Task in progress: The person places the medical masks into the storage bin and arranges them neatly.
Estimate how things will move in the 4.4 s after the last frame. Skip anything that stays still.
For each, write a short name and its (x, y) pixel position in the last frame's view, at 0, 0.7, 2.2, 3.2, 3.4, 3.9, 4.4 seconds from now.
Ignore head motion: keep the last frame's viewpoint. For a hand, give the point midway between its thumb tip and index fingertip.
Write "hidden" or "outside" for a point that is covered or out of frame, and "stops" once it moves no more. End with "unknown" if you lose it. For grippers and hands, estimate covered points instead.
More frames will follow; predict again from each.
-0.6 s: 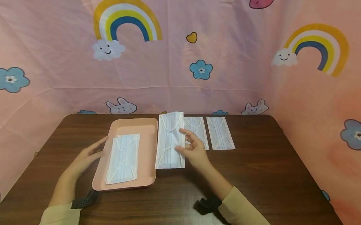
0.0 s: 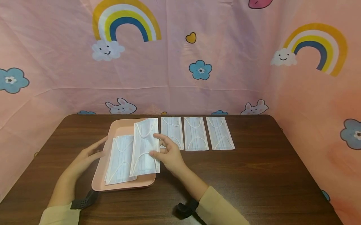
light blue medical mask: (145, 148) (130, 150) (123, 156) (122, 160) stops
right hand: (146, 144) (130, 145) (121, 149) (122, 156) (123, 156) (123, 156) (122, 147)

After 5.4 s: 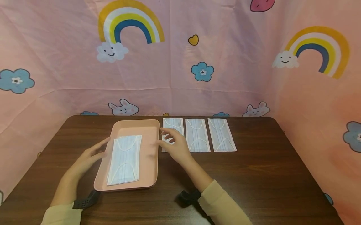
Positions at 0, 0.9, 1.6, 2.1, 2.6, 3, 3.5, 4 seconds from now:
right hand: (153, 135) (178, 127) (198, 122) (210, 121) (219, 125) (223, 128) (222, 132) (222, 133)

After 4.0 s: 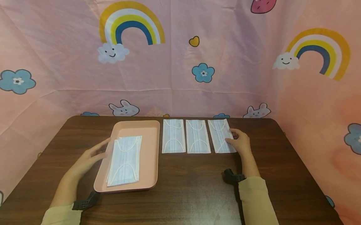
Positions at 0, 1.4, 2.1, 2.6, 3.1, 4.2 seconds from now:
light blue medical mask: (222, 136) (224, 131) (221, 126) (213, 123) (201, 124) (159, 138)
right hand: (223, 134) (224, 128) (221, 124) (214, 121) (202, 123) (159, 135)

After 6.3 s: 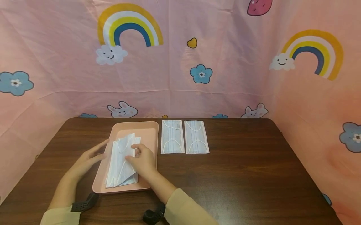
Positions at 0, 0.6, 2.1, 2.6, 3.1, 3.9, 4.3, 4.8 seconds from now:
right hand: (122, 152) (123, 160) (124, 157) (138, 149) (156, 136) (182, 128) (192, 128) (196, 131)

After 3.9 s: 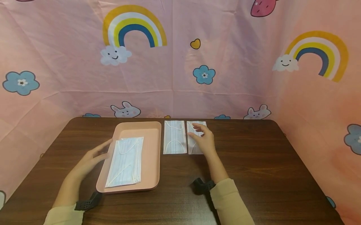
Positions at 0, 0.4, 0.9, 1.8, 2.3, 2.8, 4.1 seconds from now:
right hand: (184, 128) (194, 128) (199, 131) (199, 132) (200, 133) (202, 133) (199, 130)

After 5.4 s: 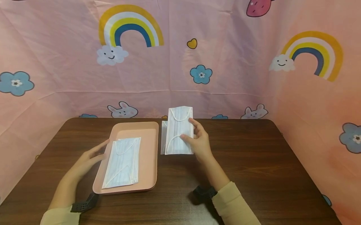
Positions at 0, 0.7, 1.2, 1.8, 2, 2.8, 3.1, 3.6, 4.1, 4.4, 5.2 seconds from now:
light blue medical mask: (179, 131) (156, 139) (139, 149) (125, 156) (122, 158) (122, 162) (120, 164) stops
right hand: (179, 127) (155, 135) (137, 143) (123, 149) (120, 150) (120, 155) (120, 157) (122, 162) (121, 159) (125, 153) (152, 139)

